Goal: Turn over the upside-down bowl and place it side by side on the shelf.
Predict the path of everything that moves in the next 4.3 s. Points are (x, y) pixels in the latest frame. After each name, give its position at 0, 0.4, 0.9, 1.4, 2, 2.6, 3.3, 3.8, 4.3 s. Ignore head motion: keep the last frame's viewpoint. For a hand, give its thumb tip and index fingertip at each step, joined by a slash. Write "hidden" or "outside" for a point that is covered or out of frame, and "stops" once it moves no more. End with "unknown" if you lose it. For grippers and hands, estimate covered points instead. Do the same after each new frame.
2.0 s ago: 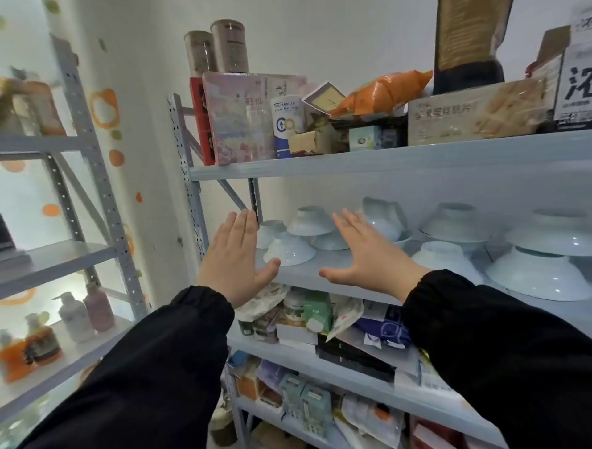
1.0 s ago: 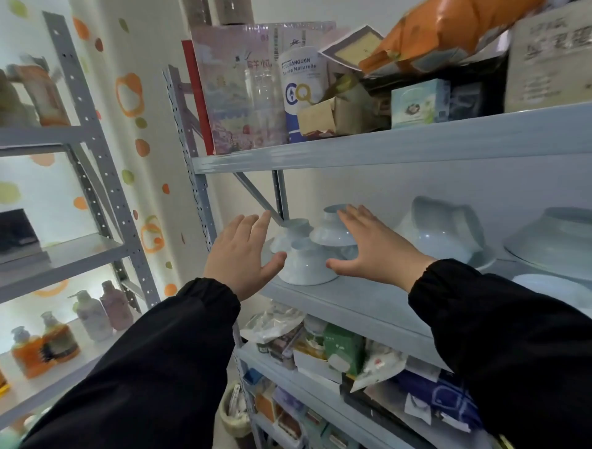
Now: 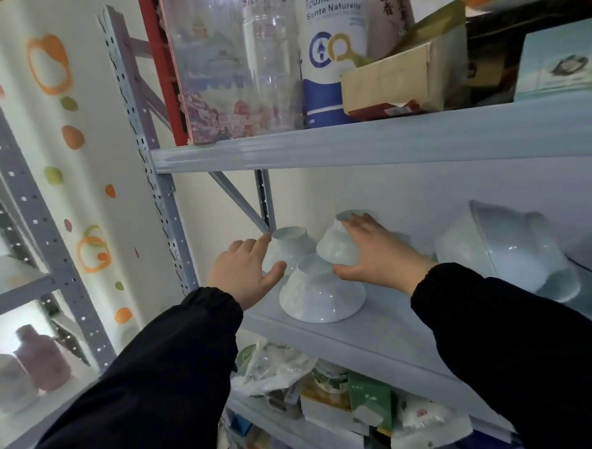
white ceramic bowl: (290, 249) (290, 249) (290, 249) (290, 247) (258, 266) (246, 277) (277, 235) (288, 241) (291, 238)
left hand: (280, 258)/(266, 231) (279, 264)/(264, 240) (286, 251)/(278, 226) (290, 262)/(288, 231) (263, 294)/(256, 245) (235, 304)/(240, 252) (256, 225)/(262, 232) (269, 241)/(269, 246) (272, 239)/(272, 245)
right hand: (333, 267)/(343, 214) (325, 265)/(332, 220) (325, 258)/(335, 215) (328, 254)/(334, 212) (324, 252)/(329, 214) (317, 250)/(319, 213) (316, 247)/(319, 210) (332, 250)/(335, 212) (338, 258)/(339, 217)

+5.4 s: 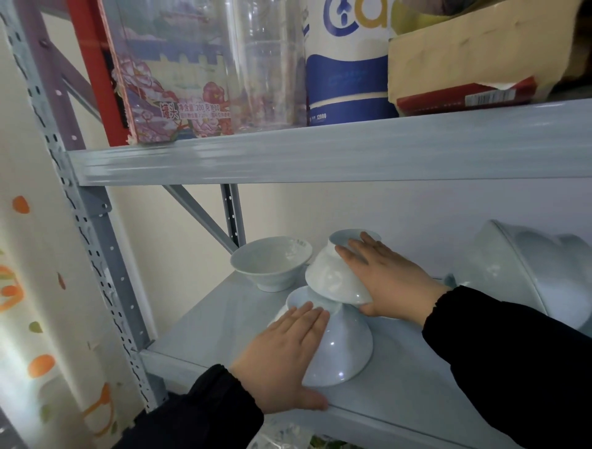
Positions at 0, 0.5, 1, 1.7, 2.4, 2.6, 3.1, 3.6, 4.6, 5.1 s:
white ceramic bowl: (326, 338) (320, 347) (293, 350) (200, 336) (208, 336) (209, 303) stops
white ceramic bowl: (347, 268) (350, 269) (350, 277) (349, 273) (353, 271) (349, 258) (349, 251) (348, 325) stops
white ceramic bowl: (388, 305) (388, 305) (388, 305) (388, 305) (388, 305) (388, 305) (388, 305) (388, 305) (388, 305) (380, 278)
left hand: (327, 400)/(323, 310) (292, 430)/(312, 324) (277, 394)/(278, 301) (177, 325)/(189, 331) (191, 332)/(197, 330) (175, 314)/(151, 313) (252, 288)/(234, 235) (270, 288)/(254, 244) (295, 312)/(281, 266) (290, 320)/(279, 268)
right hand: (353, 300)/(337, 240) (357, 302)/(346, 234) (364, 305)/(344, 245) (367, 305)/(350, 240) (367, 303)/(355, 236) (363, 293)/(363, 223) (386, 235)/(377, 237) (400, 323)/(391, 315) (399, 268)/(396, 246) (390, 276)/(391, 272)

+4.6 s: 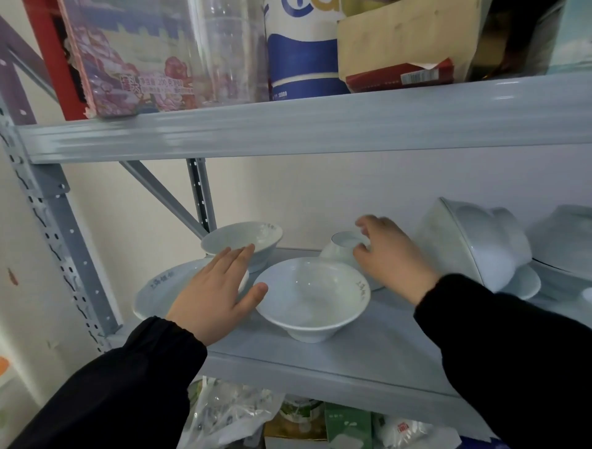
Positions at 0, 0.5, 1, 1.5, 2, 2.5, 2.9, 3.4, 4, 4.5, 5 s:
white ceramic bowl: (350, 255) (345, 253) (340, 239) (324, 195) (308, 196) (298, 215) (331, 226) (335, 244) stops
left hand: (263, 283)/(250, 243) (258, 289)/(247, 245) (261, 275)/(249, 235) (315, 236)/(300, 199) (293, 225)/(314, 203) (289, 234)/(292, 194) (249, 267)/(226, 218) (251, 275)/(232, 232) (323, 257)/(307, 213) (432, 270)/(403, 219) (478, 284)/(417, 236)
right hand: (359, 242)/(358, 222) (354, 253)/(355, 250) (358, 227)/(358, 235) (349, 209)/(341, 213) (335, 217)/(346, 163) (334, 230)/(323, 233) (358, 241)/(353, 244) (349, 263)/(355, 271) (409, 212)/(402, 181) (497, 229)/(501, 192) (458, 251)/(482, 214)

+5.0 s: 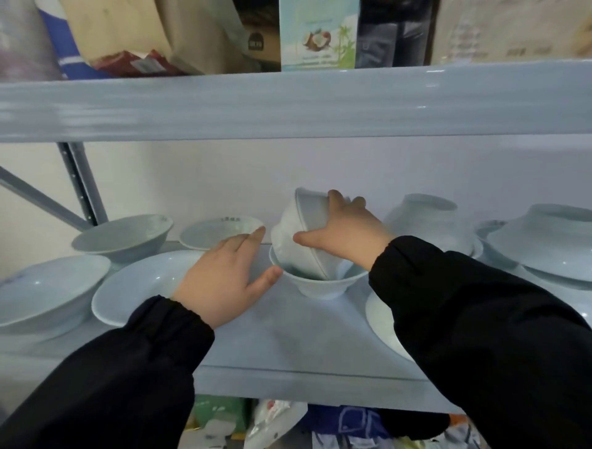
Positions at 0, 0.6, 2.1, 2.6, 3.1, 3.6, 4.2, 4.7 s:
white ceramic bowl: (295, 241) (295, 241) (308, 250) (246, 258) (206, 324) (274, 346) (296, 314) (288, 304)
white ceramic bowl: (326, 227) (328, 228) (354, 213) (364, 201) (338, 237) (328, 233) (371, 186) (399, 179)
left hand: (282, 268)/(260, 225) (285, 274)/(261, 228) (264, 243)/(295, 202) (216, 275)/(192, 221) (202, 363)/(134, 310) (254, 373)/(227, 345) (265, 353)/(260, 348) (261, 338)/(254, 334)
right hand: (297, 238)/(329, 203) (307, 235)/(328, 196) (355, 201)/(366, 186) (395, 174)/(382, 178) (376, 218)/(350, 196) (360, 227)/(342, 187) (406, 168)/(394, 164) (439, 161)/(423, 167)

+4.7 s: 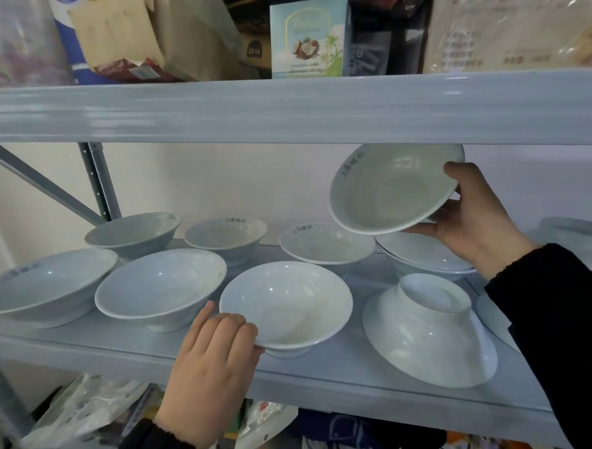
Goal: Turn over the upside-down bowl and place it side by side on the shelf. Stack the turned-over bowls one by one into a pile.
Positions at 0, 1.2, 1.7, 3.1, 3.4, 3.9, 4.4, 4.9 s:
white ceramic bowl: (286, 306) (284, 287) stops
white ceramic bowl: (396, 186) (360, 207) (433, 217) outside outside outside stops
left hand: (251, 339)/(244, 334) (361, 259)/(385, 232) (415, 286)/(455, 270) outside outside outside outside outside
right hand: (438, 169)/(423, 175) (419, 198)/(386, 209) (508, 280)/(494, 259) outside outside outside outside outside

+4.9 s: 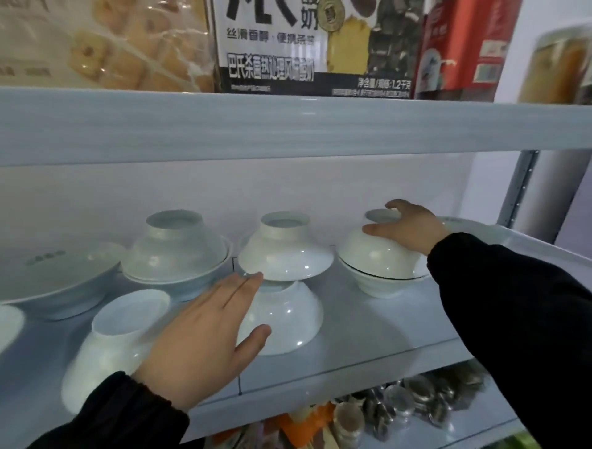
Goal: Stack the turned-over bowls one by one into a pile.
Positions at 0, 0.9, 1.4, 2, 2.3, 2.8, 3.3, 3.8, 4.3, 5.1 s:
white ceramic bowl: (384, 245) (517, 212) (556, 206) (554, 234) (547, 236) stops
white ceramic bowl: (382, 281) (382, 281) (382, 281) (382, 281) (382, 281) (382, 260) (393, 245) (398, 247) stops
white ceramic bowl: (285, 246) (285, 246) (285, 246) (285, 246) (285, 246) (285, 246) (285, 246) (282, 248) (344, 191) (482, 276)
left hand: (265, 327)/(256, 279) (488, 260)/(515, 244) (524, 248)/(520, 212) (459, 273)/(429, 233) (434, 276)/(400, 238) (408, 301)/(371, 259) (317, 326)/(281, 275) (265, 349)/(236, 299) (318, 298)/(291, 241) (445, 279)/(421, 231)
right hand: (365, 226)/(387, 205) (586, 217)/(589, 182) (578, 234)/(569, 229) (569, 256)/(549, 250) (544, 235)/(532, 224) (414, 276)/(402, 277) (400, 261)/(389, 240) (310, 281)/(289, 220) (372, 226)/(380, 163) (538, 279)/(524, 271)

